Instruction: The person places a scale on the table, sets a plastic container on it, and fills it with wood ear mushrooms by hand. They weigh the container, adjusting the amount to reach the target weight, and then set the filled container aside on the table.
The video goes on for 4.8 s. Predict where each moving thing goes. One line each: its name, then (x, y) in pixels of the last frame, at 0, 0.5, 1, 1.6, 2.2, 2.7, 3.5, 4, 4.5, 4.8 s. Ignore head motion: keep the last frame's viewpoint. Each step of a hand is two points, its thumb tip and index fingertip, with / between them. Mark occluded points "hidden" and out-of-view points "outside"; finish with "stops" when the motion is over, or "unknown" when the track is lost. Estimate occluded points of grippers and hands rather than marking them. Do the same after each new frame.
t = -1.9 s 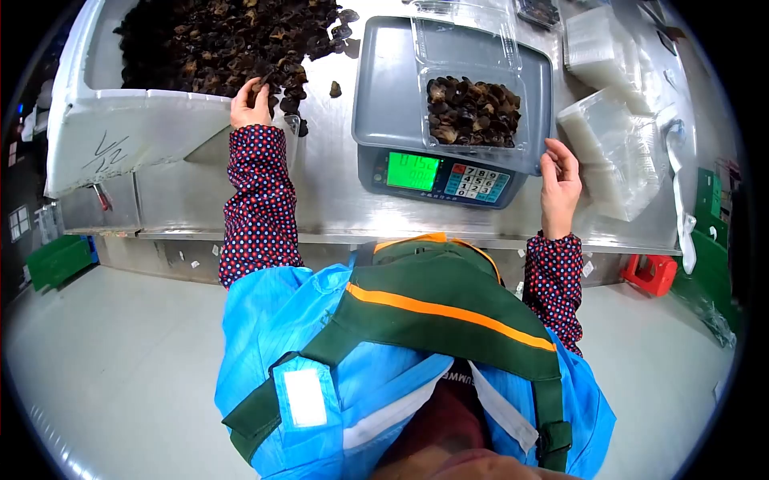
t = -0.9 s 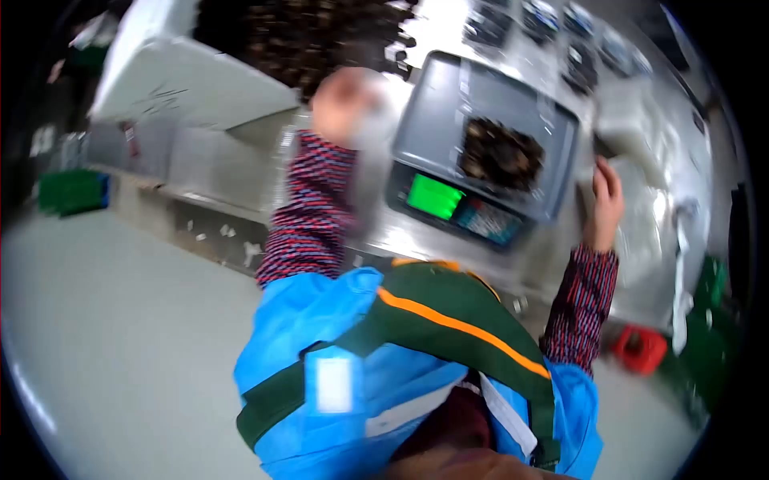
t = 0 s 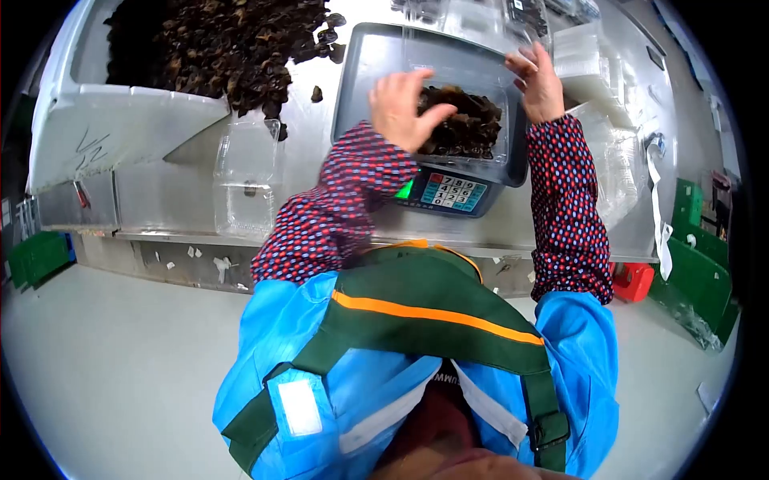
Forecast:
clear mushroom container with small sticker: (463, 122) (455, 124) (507, 32) (468, 24) stops
clear mushroom container with small sticker: (526, 14) (526, 14) (526, 14) (528, 9) (483, 70) (452, 128) (458, 112) (457, 105) stops
left hand: (444, 106)/(430, 82) (409, 150)/(402, 133) outside (328, 12)/(325, 9) (340, 73)/(337, 63) (244, 139)/(238, 130) (445, 155)/(458, 124) (451, 140)/(462, 120) (451, 130)/(476, 114) (437, 136)/(451, 88)
right hand: (530, 46)/(516, 50) (509, 161)/(511, 151) (557, 40)/(535, 32) (538, 28)/(534, 40) (535, 84)/(528, 84) (568, 193)/(564, 186) (503, 141)/(507, 128) (498, 145)/(508, 126) (492, 150)/(507, 129) (516, 152)/(534, 135)

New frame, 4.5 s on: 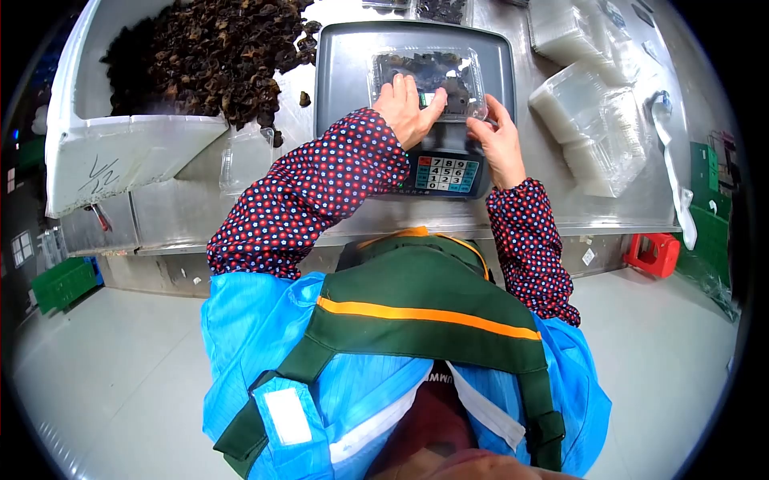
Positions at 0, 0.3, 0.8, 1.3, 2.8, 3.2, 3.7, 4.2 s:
clear mushroom container with small sticker: (427, 85) (431, 85) (431, 85) (436, 56) hidden hidden hidden outside
clear mushroom container with small sticker: outside outside outside outside outside outside (431, 90) outside
left hand: (421, 108)/(441, 87) (399, 114)/(398, 64) (275, 154)/(255, 138) (376, 89)/(361, 65) (230, 164)/(226, 161) (247, 143)/(244, 139) (377, 106)/(356, 86) (316, 50)/(307, 34)
right hand: (468, 121)/(484, 100) (493, 119)/(513, 100) (517, 144)/(526, 128) (487, 76)/(493, 75) (557, 151)/(565, 145) (542, 145)/(549, 136) (465, 77)/(471, 85) outside

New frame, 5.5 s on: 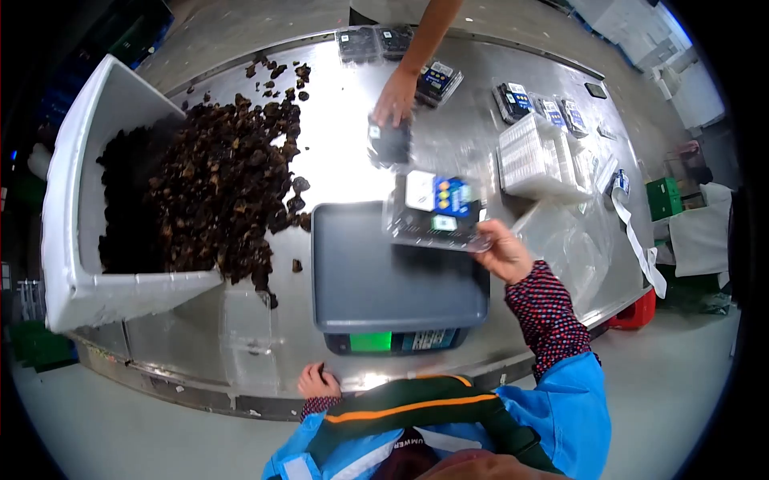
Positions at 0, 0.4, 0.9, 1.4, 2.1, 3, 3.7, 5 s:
mushroom container with blue label: (437, 210) (402, 254) (402, 254) (402, 254) (395, 230) (470, 46) stops
mushroom container with blue label: (436, 83) (436, 83) (436, 83) (436, 83) (436, 83) (436, 83) (408, 264) (399, 255)
left hand: (324, 375)/(319, 365) (324, 378)/(320, 369) (324, 380)/(321, 372) (324, 379)/(321, 369) (324, 380)/(323, 371) (326, 378)/(324, 368) (325, 381)/(325, 373) (370, 288)/(389, 263)
right hand: (481, 219)/(477, 222) (523, 293)/(522, 284) (515, 306)/(515, 290) (451, 236)/(462, 227) (423, 218)/(417, 218) (447, 89)/(448, 90) (530, 308)/(532, 299) (441, 263)/(447, 240)

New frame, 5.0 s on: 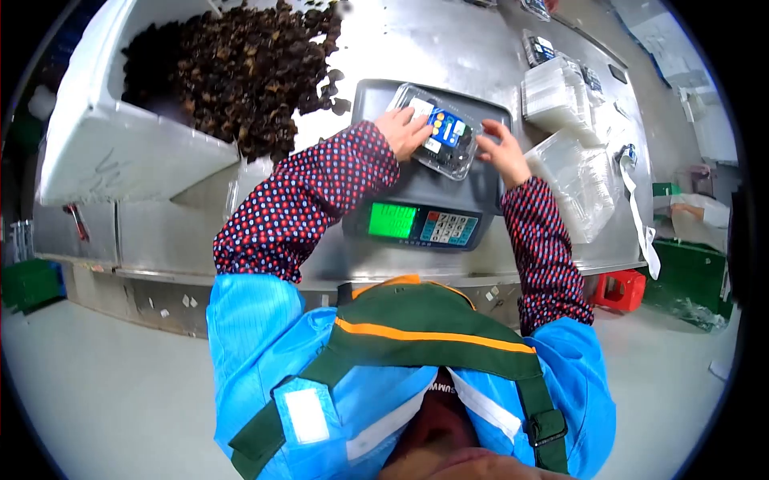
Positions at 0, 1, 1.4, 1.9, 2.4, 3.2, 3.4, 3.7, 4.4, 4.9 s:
mushroom container with blue label: (435, 131) (441, 143) (438, 149) (440, 151) (442, 149) (440, 154) (455, 122) (497, 37) (514, 22) (514, 22)
mushroom container with blue label: (505, 57) (505, 57) (505, 57) (505, 57) (505, 57) (505, 57) (505, 57) (505, 57) (499, 66) (498, 82)
left hand: (405, 153)/(431, 126) (430, 94)/(435, 65) (304, 108)/(297, 96) (376, 113)/(376, 96) (271, 158)/(253, 143) (396, 165)/(392, 158) (408, 123)/(401, 114) (344, 118)/(338, 106) (306, 196)/(304, 190) (319, 195)/(320, 189)
right hand: (475, 140)/(480, 126) (475, 172)/(479, 164) (475, 184)/(478, 176) (472, 181)/(483, 170) (548, 148)/(549, 143) (478, 189)/(482, 185) (500, 154)/(501, 153) (533, 57)/(530, 58) (499, 75)/(506, 84) (527, 92)/(521, 93)

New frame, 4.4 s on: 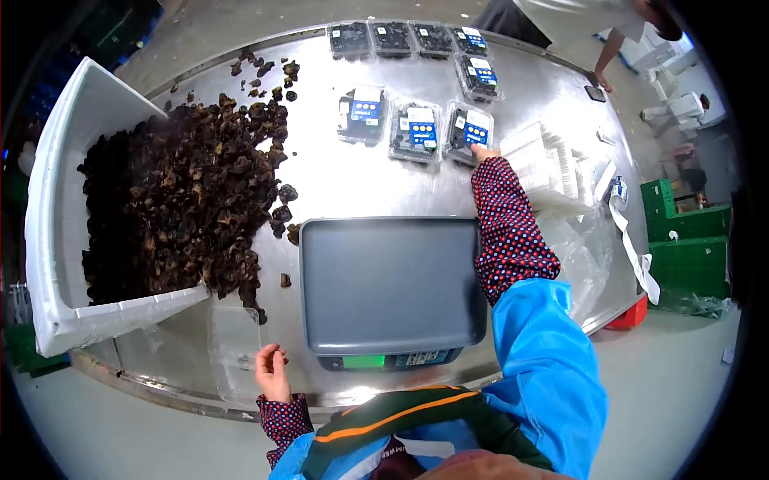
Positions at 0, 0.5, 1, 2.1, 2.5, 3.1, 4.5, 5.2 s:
mushroom container with blue label: (469, 132) (463, 202) (410, 276) (445, 236) (455, 75) stops
mushroom container with blue label: (415, 131) (415, 131) (415, 131) (415, 131) (415, 131) (406, 132) (418, 275) (569, 88)
left hand: (276, 354)/(273, 347) (285, 360)/(285, 353) (270, 386)/(279, 393) (320, 394)/(320, 397) stops
right hand: (470, 145)/(478, 152) (499, 225)/(492, 217) (519, 340)/(516, 332) (496, 209)/(484, 209) (443, 124)/(455, 130) (419, 139)/(423, 145) (439, 331)/(448, 321) (385, 127)/(400, 132)

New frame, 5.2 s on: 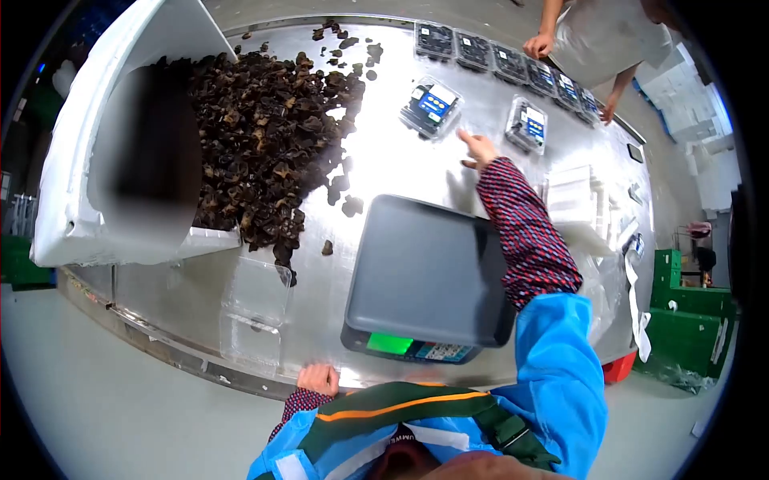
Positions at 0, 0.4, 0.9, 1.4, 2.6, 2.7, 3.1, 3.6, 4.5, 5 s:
mushroom container with blue label: (431, 108) (439, 115) (447, 287) (447, 287) (475, 287) (481, 286) (460, 294) (462, 298) stops
left hand: (331, 370)/(328, 376) (330, 370)/(329, 374) (331, 372)/(329, 376) (331, 374)/(330, 379) (453, 299)/(479, 291) (459, 303)/(490, 294) (394, 229)/(374, 197) (319, 193)/(321, 177) (271, 310)/(275, 300) (405, 309)/(395, 292)
right hand: (463, 130)/(471, 139) (455, 135)/(454, 137) (538, 330)/(536, 318) (527, 354)/(529, 344) (456, 333)/(509, 310) (459, 329)/(513, 310) (488, 328)/(502, 309) (500, 333)/(508, 319) (568, 317)/(571, 303) (505, 311)/(514, 293)

